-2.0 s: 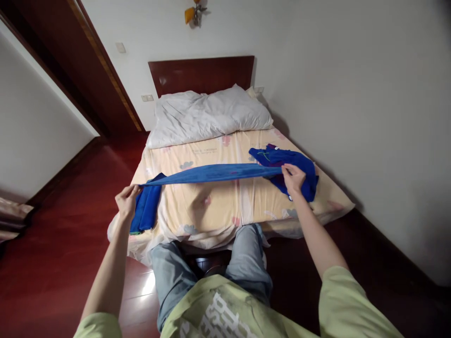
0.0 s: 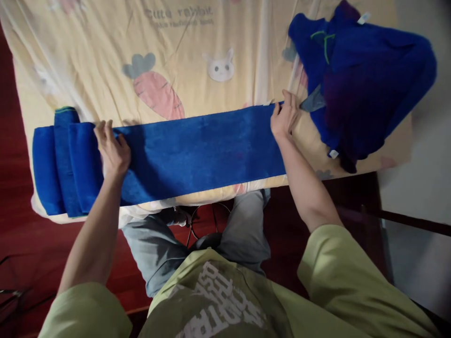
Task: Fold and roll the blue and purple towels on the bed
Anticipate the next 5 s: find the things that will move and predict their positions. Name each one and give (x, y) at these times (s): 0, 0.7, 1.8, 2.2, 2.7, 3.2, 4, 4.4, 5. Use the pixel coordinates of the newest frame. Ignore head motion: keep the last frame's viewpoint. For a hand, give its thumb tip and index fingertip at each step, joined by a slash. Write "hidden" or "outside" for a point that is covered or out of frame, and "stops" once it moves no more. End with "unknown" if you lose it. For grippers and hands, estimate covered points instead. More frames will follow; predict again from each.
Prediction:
blue microfiber towel: (204, 153) (204, 153) (204, 153) (204, 153) (204, 153) (204, 153) (193, 156) (195, 157) (201, 151)
left hand: (125, 136)/(113, 123) (142, 178)/(129, 165) (162, 245)/(158, 233) (160, 244)/(157, 233) (203, 204)/(206, 200) (206, 193)/(202, 193) (204, 195)/(201, 191) (207, 194)/(203, 190) (208, 194)/(205, 187)
right hand: (277, 103)/(279, 94) (280, 150)/(284, 138) (216, 204)/(217, 201) (205, 189)/(207, 191) (205, 192)/(207, 199) (205, 197)/(201, 200) (201, 124)/(195, 127) (199, 122)/(198, 121) (197, 112)/(194, 109)

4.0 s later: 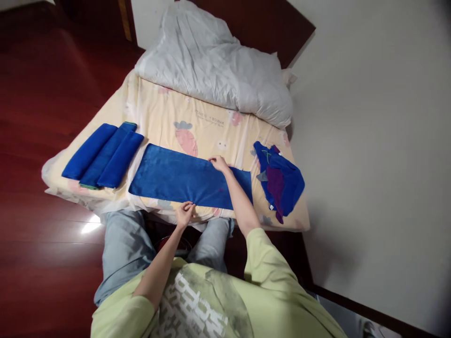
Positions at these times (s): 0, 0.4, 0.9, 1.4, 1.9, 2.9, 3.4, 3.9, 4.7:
blue microfiber towel: (194, 179) (193, 182) (200, 178) (201, 176) (186, 130) (240, 148) (236, 157) (235, 180) (203, 165)
left hand: (196, 203)/(193, 203) (197, 204)/(193, 204) (201, 202)/(197, 200) (165, 172)/(162, 168) (100, 44)/(98, 55) (208, 83)/(209, 82) (212, 96)/(207, 97) (199, 134)/(204, 128) (184, 114)/(177, 108)
right hand: (210, 162)/(206, 162) (206, 162)/(206, 161) (209, 156)/(208, 154) (234, 135)/(238, 136) (264, 106)/(263, 100) (330, 130)/(330, 141) (307, 155)/(311, 156) (308, 188)/(311, 186) (258, 149)/(266, 152)

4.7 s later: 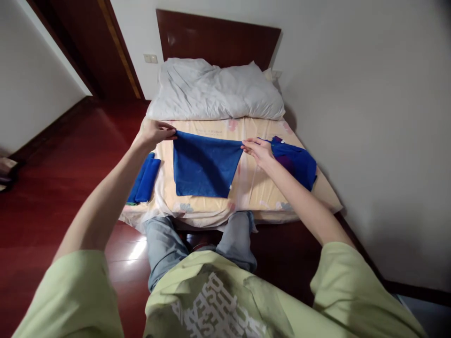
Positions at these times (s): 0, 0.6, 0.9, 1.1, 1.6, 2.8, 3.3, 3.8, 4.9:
blue microfiber towel: (205, 164) (205, 178) (206, 179) (206, 179) (207, 181) (206, 180) (208, 179) (210, 178) (207, 176)
left hand: (180, 131)/(175, 129) (182, 193)/(182, 192) (181, 199)/(181, 198) (180, 199)/(180, 199) (179, 200)/(178, 200) (225, 199)/(225, 203) (228, 204)/(227, 208) (196, 165)/(197, 164) (189, 154)/(186, 154)
right hand: (240, 139)/(248, 139) (224, 194)/(229, 196) (224, 198)/(227, 200) (226, 199)/(228, 202) (227, 204)/(229, 206) (224, 162)/(223, 164) (226, 160)/(226, 164) (227, 162)/(226, 164) (224, 157)/(224, 158)

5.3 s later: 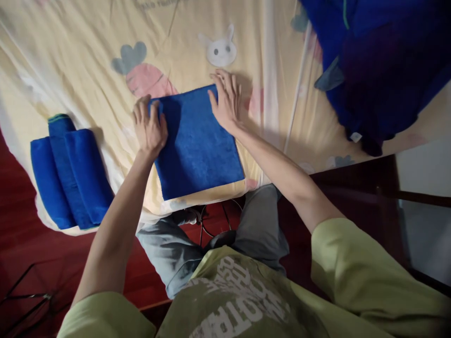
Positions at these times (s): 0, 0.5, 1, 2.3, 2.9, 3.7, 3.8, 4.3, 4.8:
left hand: (167, 114)/(157, 102) (184, 155)/(177, 133) (185, 200)/(188, 186) (164, 189)/(166, 188) (165, 187)/(167, 187) (167, 187)/(163, 182) (167, 187)/(162, 182) (172, 191)/(176, 186) (180, 195)/(179, 183)
right hand: (208, 90)/(208, 78) (207, 130)/(205, 111) (226, 166)/(216, 154) (242, 167)/(244, 172) (239, 165)/(241, 167) (239, 163)/(241, 163) (239, 164)/(241, 162) (240, 168)/(234, 170) (237, 174)/(230, 169)

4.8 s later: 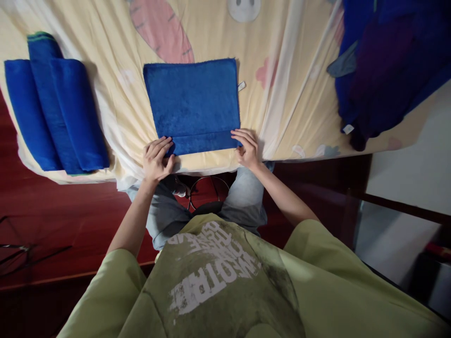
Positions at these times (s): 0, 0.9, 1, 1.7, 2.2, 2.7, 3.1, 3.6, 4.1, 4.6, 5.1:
blue microfiber towel: (195, 108) (194, 107) (195, 108) (197, 124) (197, 124) (196, 123) (196, 124) (197, 123) (197, 124) (197, 124) (198, 132)
left hand: (175, 157)/(175, 144) (164, 153)/(167, 142) (164, 152)/(166, 143) (159, 148)/(157, 145) (161, 148)/(159, 143) (162, 147)/(159, 143) (165, 150)/(162, 146) (170, 154)/(177, 147) (178, 161)/(177, 146) (168, 152)/(167, 142) (161, 148)/(155, 141)
right hand: (234, 145)/(228, 138) (241, 142)/(231, 134) (239, 141)/(232, 135) (239, 139)/(240, 144) (239, 139)/(241, 146) (238, 138)/(237, 141) (238, 138)/(237, 133) (236, 141)/(228, 137) (231, 149)/(229, 138) (235, 142)/(232, 135) (238, 137)/(237, 137)

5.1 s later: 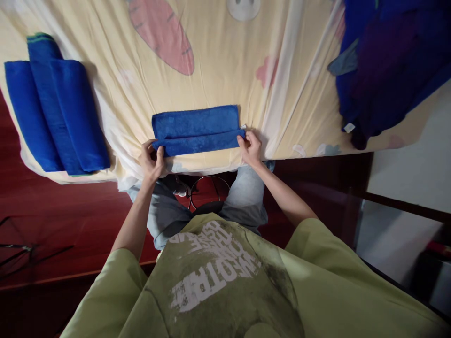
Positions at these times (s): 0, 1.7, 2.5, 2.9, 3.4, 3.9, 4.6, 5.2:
blue microfiber towel: (198, 131) (198, 133) (198, 133) (198, 133) (198, 141) (198, 143) (198, 144) (196, 147)
left hand: (161, 148)/(155, 141) (166, 151)/(162, 142) (174, 158)/(172, 147) (171, 158)/(170, 145) (160, 149)/(154, 141) (159, 148)/(152, 141) (160, 148)/(154, 141) (171, 159)/(170, 151)
right hand: (238, 137)/(237, 136) (238, 137)/(241, 132) (236, 142)/(231, 136) (235, 145)/(231, 134) (239, 140)/(242, 146) (237, 138)/(241, 145) (234, 139)/(237, 142) (228, 152)/(221, 142)

